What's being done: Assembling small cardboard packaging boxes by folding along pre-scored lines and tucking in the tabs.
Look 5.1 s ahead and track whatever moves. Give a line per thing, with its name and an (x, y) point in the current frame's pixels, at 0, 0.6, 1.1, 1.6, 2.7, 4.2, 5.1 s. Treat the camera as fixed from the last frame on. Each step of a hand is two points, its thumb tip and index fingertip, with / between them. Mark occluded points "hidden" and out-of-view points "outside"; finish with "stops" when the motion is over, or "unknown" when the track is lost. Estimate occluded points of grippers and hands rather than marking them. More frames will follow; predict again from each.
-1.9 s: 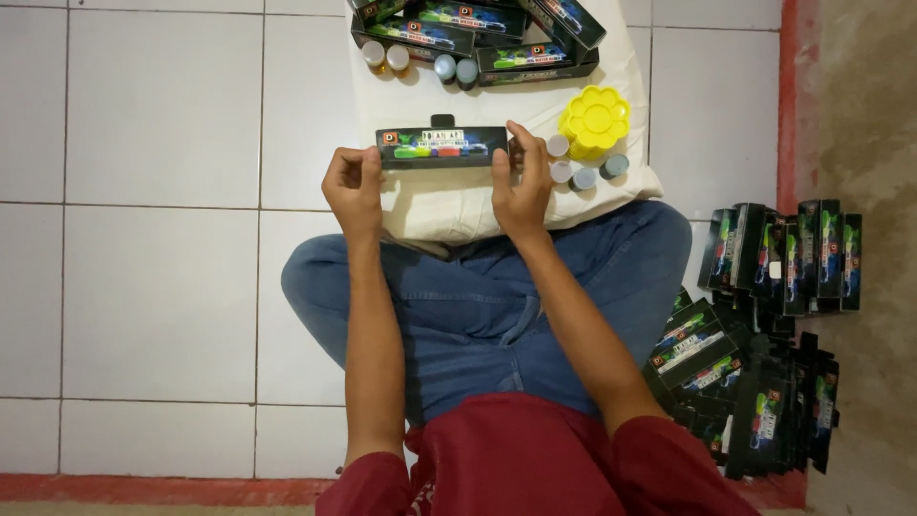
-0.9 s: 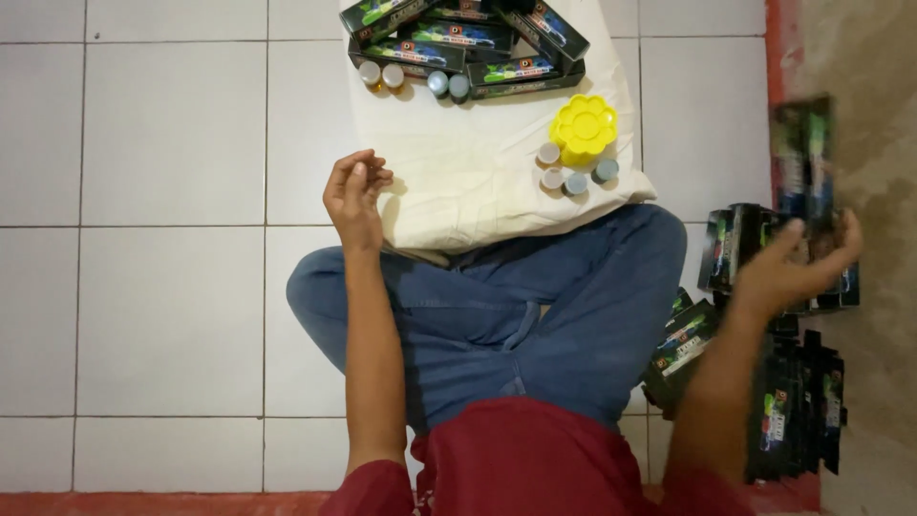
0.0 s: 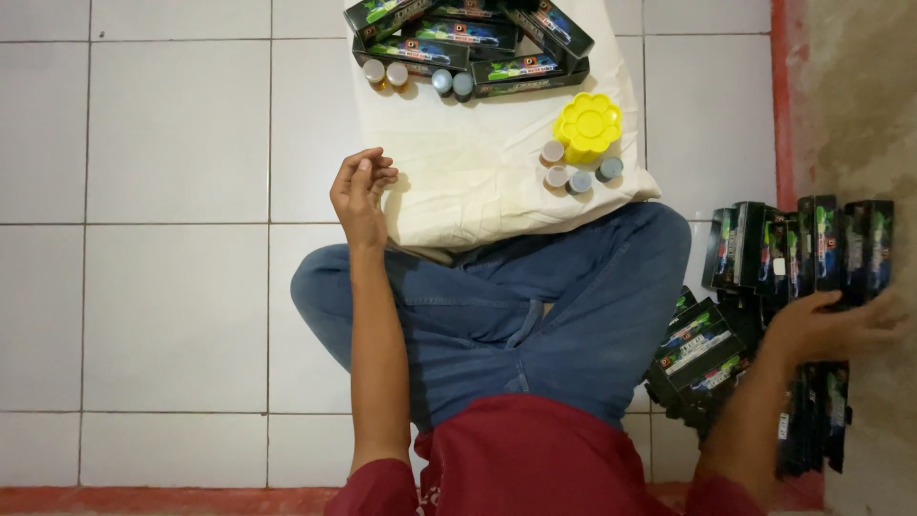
flat black and white box blank: (696, 348) (694, 344) (694, 347) (696, 344) (645, 204) (418, 186) (418, 185)
left hand: (367, 163)/(378, 151) (367, 164)/(379, 152) (373, 164)/(384, 153) (371, 162)/(382, 151) (390, 175)/(396, 149) (436, 171)/(435, 140) (452, 165)/(450, 143)
right hand: (841, 299)/(896, 294) (666, 346)/(709, 332) (663, 339)/(679, 313) (662, 336)/(670, 320) (706, 289)/(747, 248) (457, 147)/(460, 124) (462, 150)/(452, 137)

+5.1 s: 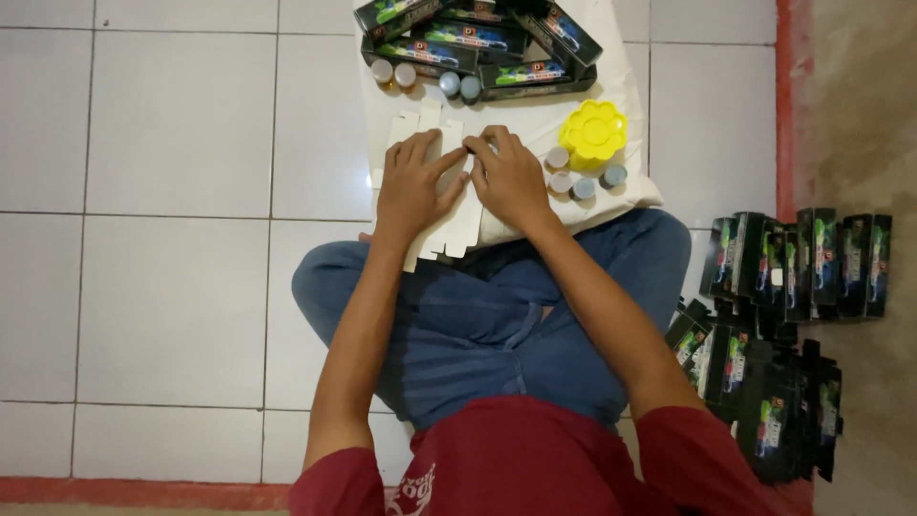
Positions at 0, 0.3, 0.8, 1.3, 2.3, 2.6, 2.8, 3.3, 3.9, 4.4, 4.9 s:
right hand: (479, 156)/(470, 142) (478, 154)/(472, 141) (478, 155)/(475, 143) (481, 154)/(481, 142) (481, 157)/(468, 140) (481, 155)/(475, 141) (481, 155)/(477, 140) (478, 153)/(480, 140) (475, 138)/(478, 135) stops

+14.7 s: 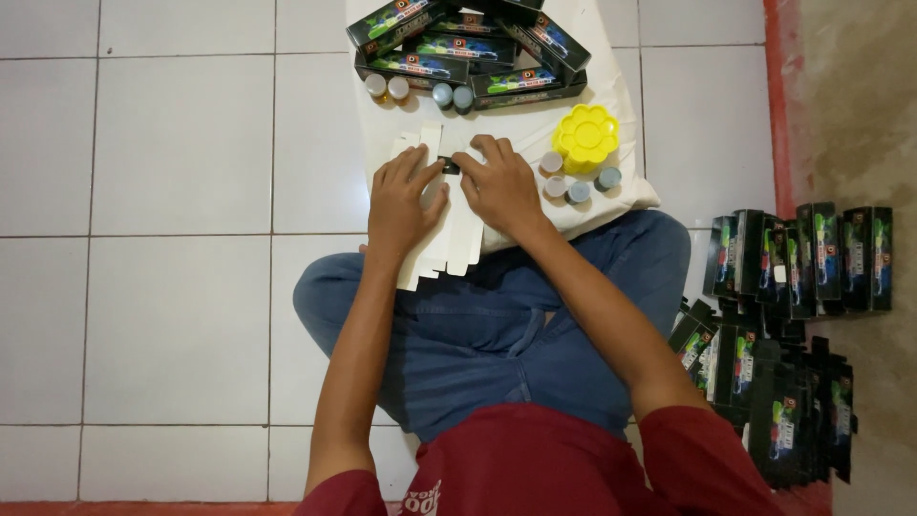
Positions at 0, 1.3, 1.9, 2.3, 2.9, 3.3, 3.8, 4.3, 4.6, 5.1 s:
right hand: (469, 169)/(457, 162) (467, 172)/(445, 156) (465, 175)/(437, 155) (465, 174)/(438, 155) (466, 172)/(449, 160) (472, 169)/(457, 162) (473, 168)/(460, 164) (470, 170)/(460, 165) (466, 172)/(456, 164) (464, 174)/(449, 162)

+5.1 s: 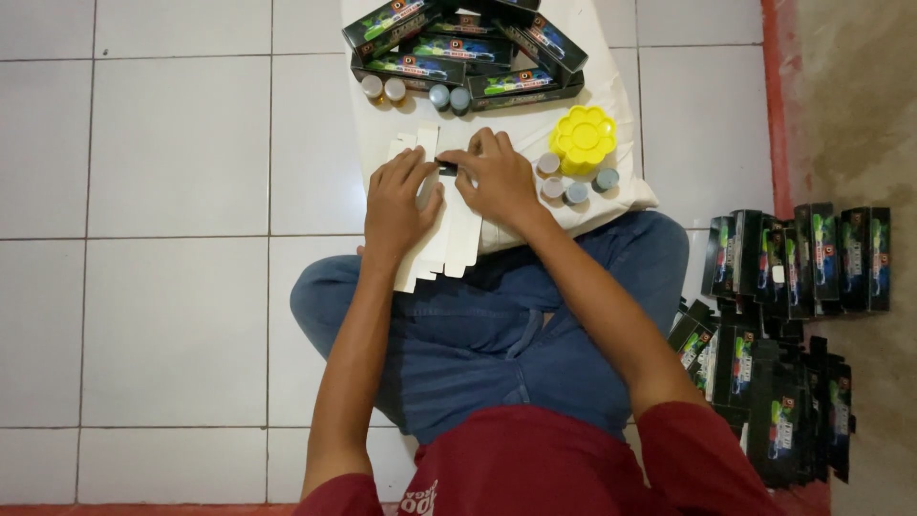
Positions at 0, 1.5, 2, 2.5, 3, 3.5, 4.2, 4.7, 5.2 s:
left hand: (440, 184)/(436, 163) (423, 167)/(400, 128) (426, 172)/(410, 165) (423, 173)/(411, 164) (421, 173)/(410, 159) (413, 172)/(392, 139) (436, 190)/(433, 169) stops
right hand: (462, 172)/(448, 161) (471, 145)/(463, 153) (465, 152)/(458, 144) (455, 169)/(456, 163) (457, 166)/(460, 140) (453, 171)/(456, 142) (449, 181)/(438, 165) stops

